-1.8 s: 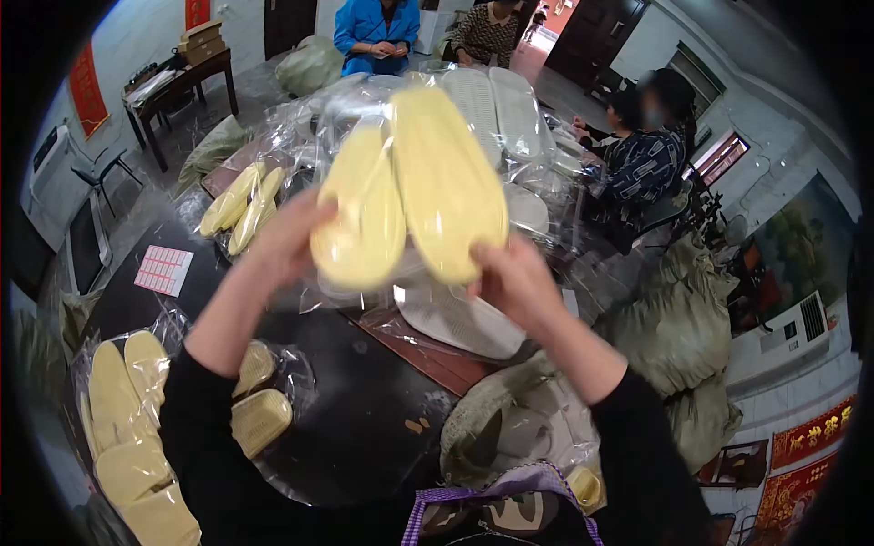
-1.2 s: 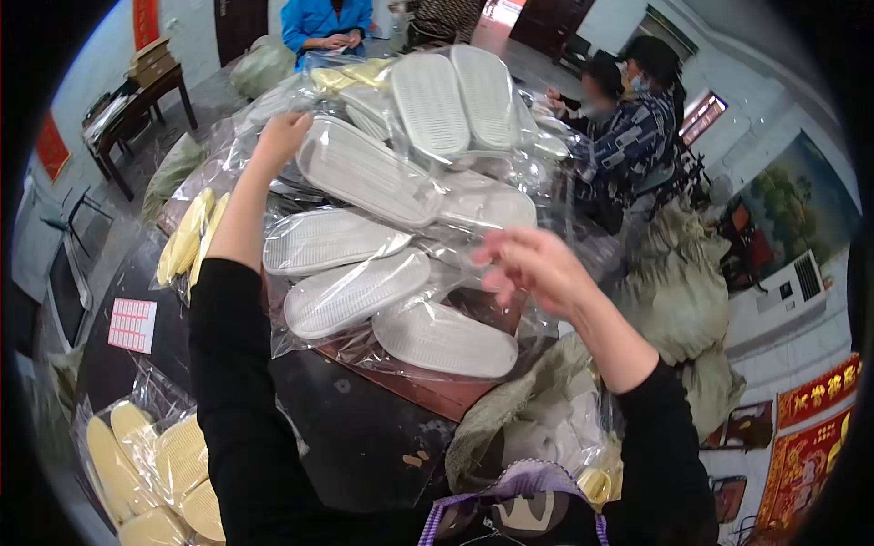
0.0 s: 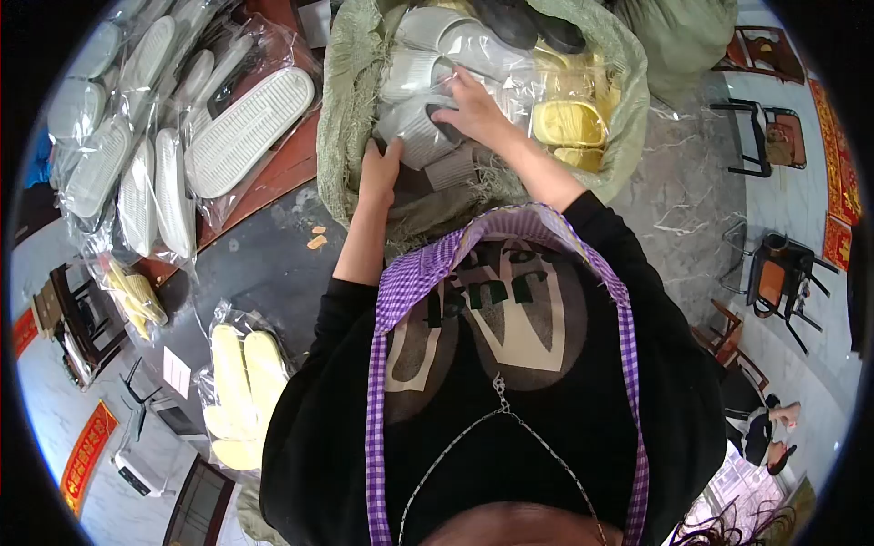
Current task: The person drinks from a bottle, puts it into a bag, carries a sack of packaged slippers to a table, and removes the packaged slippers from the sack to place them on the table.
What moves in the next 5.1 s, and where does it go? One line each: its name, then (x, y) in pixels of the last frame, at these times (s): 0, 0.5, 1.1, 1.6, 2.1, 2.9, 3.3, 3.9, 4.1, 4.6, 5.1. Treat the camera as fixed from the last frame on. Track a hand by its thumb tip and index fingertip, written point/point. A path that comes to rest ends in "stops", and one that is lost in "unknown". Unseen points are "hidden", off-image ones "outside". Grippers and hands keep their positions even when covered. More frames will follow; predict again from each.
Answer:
bagged pair of white slippers: (417, 109) (451, 136) (468, 136) (479, 140) (457, 153) (469, 115) (466, 122) (468, 126) (468, 127) (459, 124) (411, 99)
left hand: (394, 139)/(383, 137) (373, 154)/(377, 163) (381, 140)/(397, 141) (389, 127)/(406, 127) (402, 130)/(420, 125) (537, 184)/(541, 169) (528, 212)/(532, 187) (524, 217)/(529, 193) (524, 217)/(531, 195) (534, 219)/(540, 206) (542, 257)/(556, 239)
right hand: (435, 112)/(446, 80) (486, 90)/(489, 81) (529, 89)/(530, 79) (579, 90)/(594, 71) (429, 99)/(424, 71) (593, 137)/(572, 119) (541, 157)/(546, 131) (539, 167)/(535, 144) (540, 171)/(536, 145) (532, 182)/(528, 163) (558, 147)/(548, 130)

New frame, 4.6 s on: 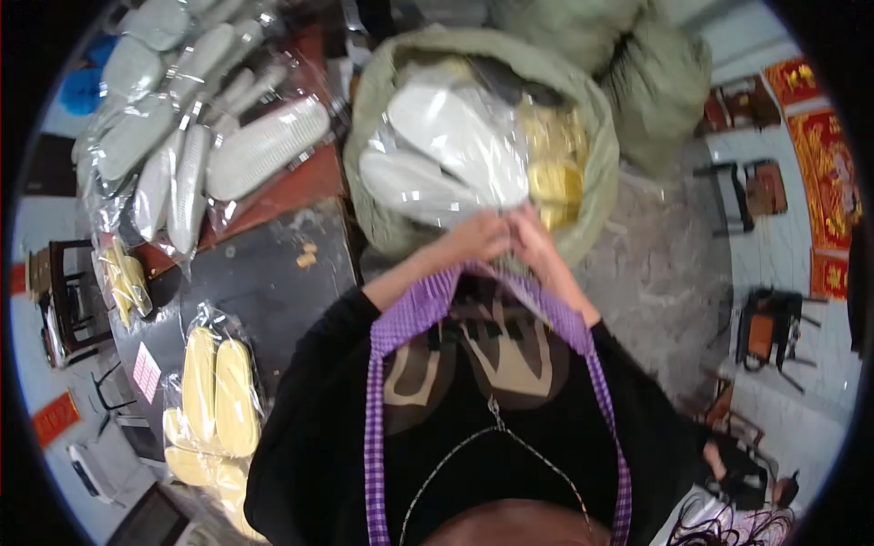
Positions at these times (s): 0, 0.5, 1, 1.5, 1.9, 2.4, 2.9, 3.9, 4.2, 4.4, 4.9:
bagged pair of white slippers: (444, 157) (413, 107) outside (122, 90) (127, 63) (154, 50) (161, 43) (154, 36) stops
bagged pair of white slippers: (441, 112) (441, 112) (441, 112) (441, 112) (441, 112) (441, 112) (441, 112) (441, 112) (458, 117) (456, 117) (442, 137)
left hand: (507, 248)/(513, 236) (503, 241)/(514, 222) (204, 87)/(145, 46) (130, 96)/(106, 97) (145, 61)/(126, 62) (167, 45)/(152, 48) (171, 41)/(155, 45) (400, 140)/(399, 137) (451, 160)/(457, 176) (465, 156)/(469, 172) (432, 164)/(442, 162)
right hand: (507, 218)/(505, 203) (522, 166)/(514, 153) outside (177, 47)/(177, 47) (152, 39)/(142, 25) (180, 32)/(176, 26) (199, 19)/(195, 16) (503, 153)/(520, 117) (503, 162)/(503, 162) (500, 150)/(504, 138) (501, 188)/(495, 135)

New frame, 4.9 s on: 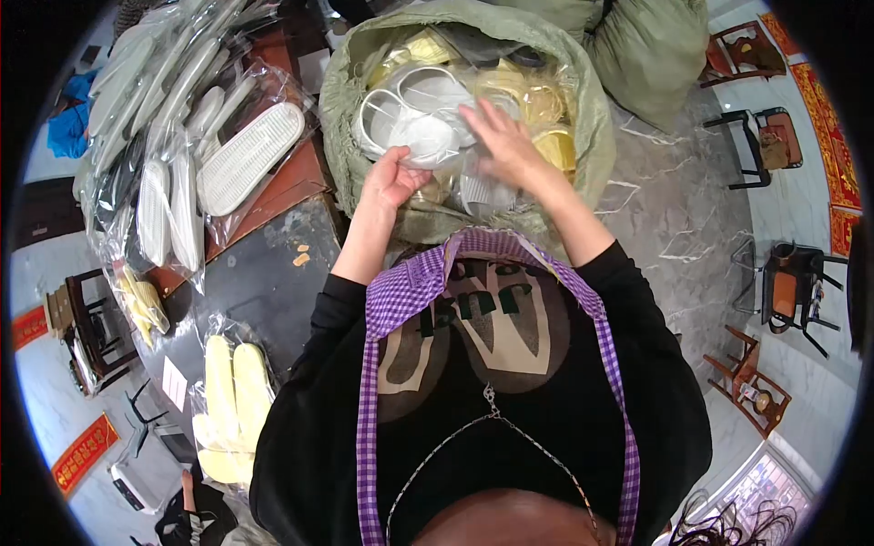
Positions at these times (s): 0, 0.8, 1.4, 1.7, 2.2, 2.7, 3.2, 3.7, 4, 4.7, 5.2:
bagged pair of white slippers: (417, 117) (439, 62) (397, 111) (383, 117) (291, 138) (111, 147) (135, 179) stops
bagged pair of yellow slippers: (553, 150) (553, 150) (553, 150) (553, 150) (553, 150) (553, 150) (553, 150) (553, 150) (568, 136) (569, 135) (469, 74)
left hand: (408, 147)/(420, 142) (350, 133)/(363, 128) (293, 161)/(298, 149) (279, 173)/(285, 159) (225, 197)/(233, 188) (110, 203)/(99, 229) (175, 150)/(149, 149) (170, 183)/(146, 184) (172, 175)/(148, 175) (458, 175)/(458, 156) (392, 118)/(427, 99)
right hand: (481, 162)/(465, 108) (540, 75)/(534, 84) (516, 116)/(501, 114) (504, 122)/(494, 119) (407, 97)/(408, 99) (154, 52)/(169, 51) (521, 51)/(520, 42) (540, 178)/(561, 120) (535, 153)/(541, 127) (571, 82)/(565, 82) (640, 43)/(631, 46)

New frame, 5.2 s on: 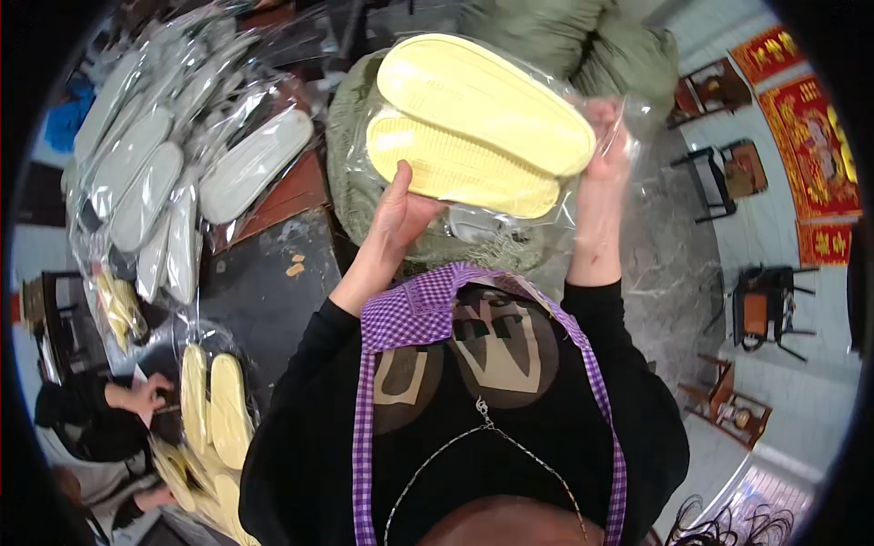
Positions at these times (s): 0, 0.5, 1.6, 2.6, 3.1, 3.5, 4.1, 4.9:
bagged pair of yellow slippers: (478, 130) (414, 144) (271, 504) (235, 475) stops
bagged pair of white slippers: (491, 185) (491, 185) (491, 185) (485, 175) (464, 186) (491, 138) (431, 134) (422, 137)
left hand: (404, 161)/(432, 147) (350, 182)/(361, 162) (234, 458)/(228, 472) (371, 198)/(383, 193) (390, 181)/(389, 175) (394, 154)/(394, 147) (331, 144)/(344, 134) (329, 149)/(333, 147)
right hand: (616, 107)/(609, 110) (545, 109)/(538, 110) (328, 214)/(316, 214) (496, 135)/(505, 130) (501, 138)/(498, 136) (535, 124)/(526, 115) (501, 123)/(493, 112) (489, 127)/(482, 114)

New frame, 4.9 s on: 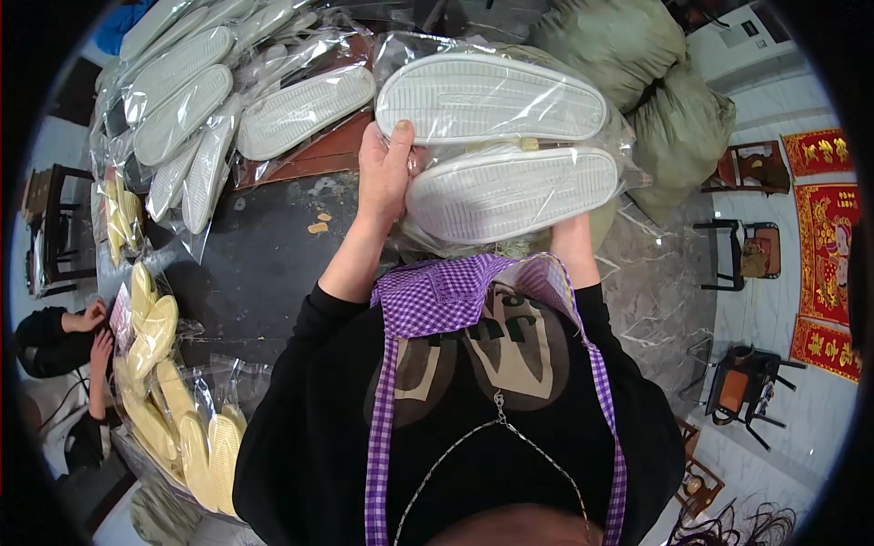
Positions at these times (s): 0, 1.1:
bagged pair of white slippers: (501, 146) (125, 229)
left hand: (408, 126)/(410, 125) (151, 234)/(161, 230)
right hand: (565, 158)/(559, 142) (275, 191)/(266, 154)

